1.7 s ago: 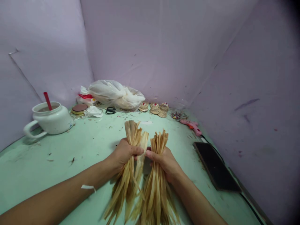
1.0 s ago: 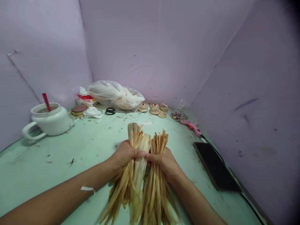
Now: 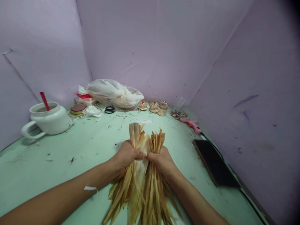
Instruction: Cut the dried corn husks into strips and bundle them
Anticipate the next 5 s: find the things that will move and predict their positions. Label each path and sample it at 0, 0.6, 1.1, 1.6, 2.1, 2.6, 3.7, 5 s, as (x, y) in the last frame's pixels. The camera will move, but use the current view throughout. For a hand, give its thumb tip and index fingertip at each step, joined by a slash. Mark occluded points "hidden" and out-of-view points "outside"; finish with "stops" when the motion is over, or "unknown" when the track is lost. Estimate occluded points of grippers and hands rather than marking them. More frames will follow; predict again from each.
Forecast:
smaller bundle of dried corn husks: (130, 170) (116, 153) (126, 168) (126, 169) (124, 164) hidden (128, 171) (126, 169)
thick bundle of corn husk strips: (154, 175) (212, 167) (155, 175) (155, 176) (159, 173) hidden (155, 174) (155, 175)
left hand: (147, 156)/(147, 148) (131, 138)/(128, 135) (146, 156)/(149, 147) (145, 156)/(146, 147) (141, 149)/(138, 147) unknown
right hand: (145, 157)/(144, 150) (205, 135)/(203, 130) (143, 153)/(143, 148) (143, 157)/(143, 148) (152, 150)/(152, 145) unknown

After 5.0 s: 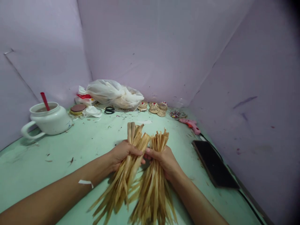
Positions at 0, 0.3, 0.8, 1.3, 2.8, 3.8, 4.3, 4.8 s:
smaller bundle of dried corn husks: (127, 169) (128, 168) (127, 168) (126, 166) (127, 170) (107, 149) (125, 172) (127, 172)
thick bundle of corn husk strips: (155, 175) (156, 171) (155, 171) (157, 174) (152, 176) (190, 163) (152, 178) (157, 176)
left hand: (144, 154)/(147, 152) (145, 152)/(148, 151) (145, 150)/(146, 146) (137, 148)/(141, 146) (144, 155)/(142, 157) (126, 134)/(124, 134) (144, 152)/(143, 152) (147, 155)/(148, 157)
right hand: (147, 149)/(148, 150) (146, 151)/(150, 154) (146, 149)/(148, 149) (148, 149)/(152, 150) (142, 156)/(142, 159) (183, 137)/(182, 133) (146, 154)/(144, 152) (149, 146)/(152, 150)

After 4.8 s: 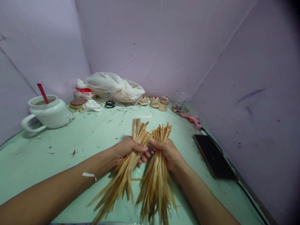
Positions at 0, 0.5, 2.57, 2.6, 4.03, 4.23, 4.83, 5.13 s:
smaller bundle of dried corn husks: (128, 164) (127, 161) (123, 153) (124, 154) (119, 149) (106, 137) (128, 162) (127, 161)
thick bundle of corn husk strips: (158, 169) (164, 166) (190, 157) (191, 157) (166, 159) (187, 150) (154, 168) (159, 167)
left hand: (148, 149)/(150, 150) (144, 144)/(144, 141) (137, 134)/(136, 133) (138, 136)/(137, 135) (135, 132)/(134, 131) (121, 120)/(120, 119) (148, 150)/(146, 147) (146, 147)/(148, 140)
right hand: (150, 140)/(154, 144) (153, 140)/(159, 140) unknown

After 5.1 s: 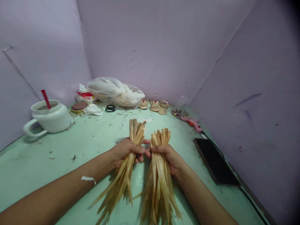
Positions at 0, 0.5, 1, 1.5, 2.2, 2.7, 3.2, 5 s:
smaller bundle of dried corn husks: (127, 166) (133, 171) (129, 170) (127, 167) (127, 167) (128, 167) (129, 167) (118, 157)
thick bundle of corn husk strips: (159, 173) (159, 173) (159, 172) (158, 173) (159, 173) (156, 174) (156, 174) (178, 166)
left hand: (146, 152)/(149, 145) (155, 157)/(154, 154) (152, 156)/(149, 152) (146, 148)/(143, 150) (146, 149)/(140, 149) (146, 151)/(142, 151) (148, 152)/(145, 150) (136, 142)/(136, 141)
right hand: (153, 150)/(148, 146) (148, 148)/(154, 149) (150, 145)/(156, 145) (148, 147)/(150, 147) (148, 148)/(149, 144) (146, 151)/(145, 147) (145, 151)/(145, 147) (170, 141)/(168, 131)

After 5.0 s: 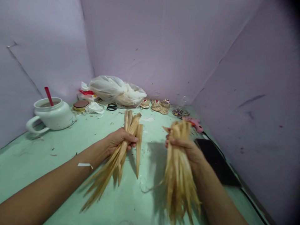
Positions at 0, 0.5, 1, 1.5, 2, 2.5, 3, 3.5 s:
smaller bundle of dried corn husks: (119, 155) (127, 164) (128, 166) (130, 168) (120, 158) (115, 152) (124, 159) (125, 143)
thick bundle of corn husk strips: (179, 166) (159, 173) (158, 173) (156, 174) (181, 160) (223, 165) (165, 165) (178, 103)
left hand: (138, 141)/(137, 139) (148, 151)/(144, 150) (148, 152)/(146, 152) (146, 154)/(143, 154) (140, 143)/(138, 142) (135, 142)/(133, 140) (141, 144)/(140, 140) (137, 137)/(136, 137)
right hand: (172, 141)/(170, 131) (148, 150)/(144, 145) (146, 151)/(143, 147) (147, 155)/(142, 153) (176, 137)/(176, 136) (212, 135)/(211, 128) (155, 146)/(155, 139) (165, 98)/(167, 97)

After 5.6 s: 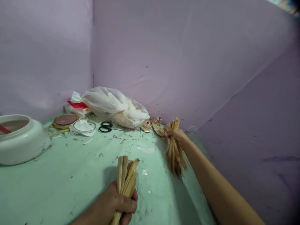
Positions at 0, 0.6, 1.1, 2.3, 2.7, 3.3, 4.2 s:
smaller bundle of dried corn husks: (124, 191) (119, 210) outside outside outside outside outside
thick bundle of corn husk strips: (174, 148) (194, 192) outside outside outside outside outside
left hand: (137, 203)/(134, 198) (140, 201)/(136, 203) (144, 215)/(144, 209) (141, 224)/(143, 211) (148, 223)/outside unknown
right hand: (166, 128)/(165, 128) (172, 160)/(175, 155) (162, 215)/(161, 206) outside/(162, 203) (169, 217)/(167, 211) outside outside/(154, 221)

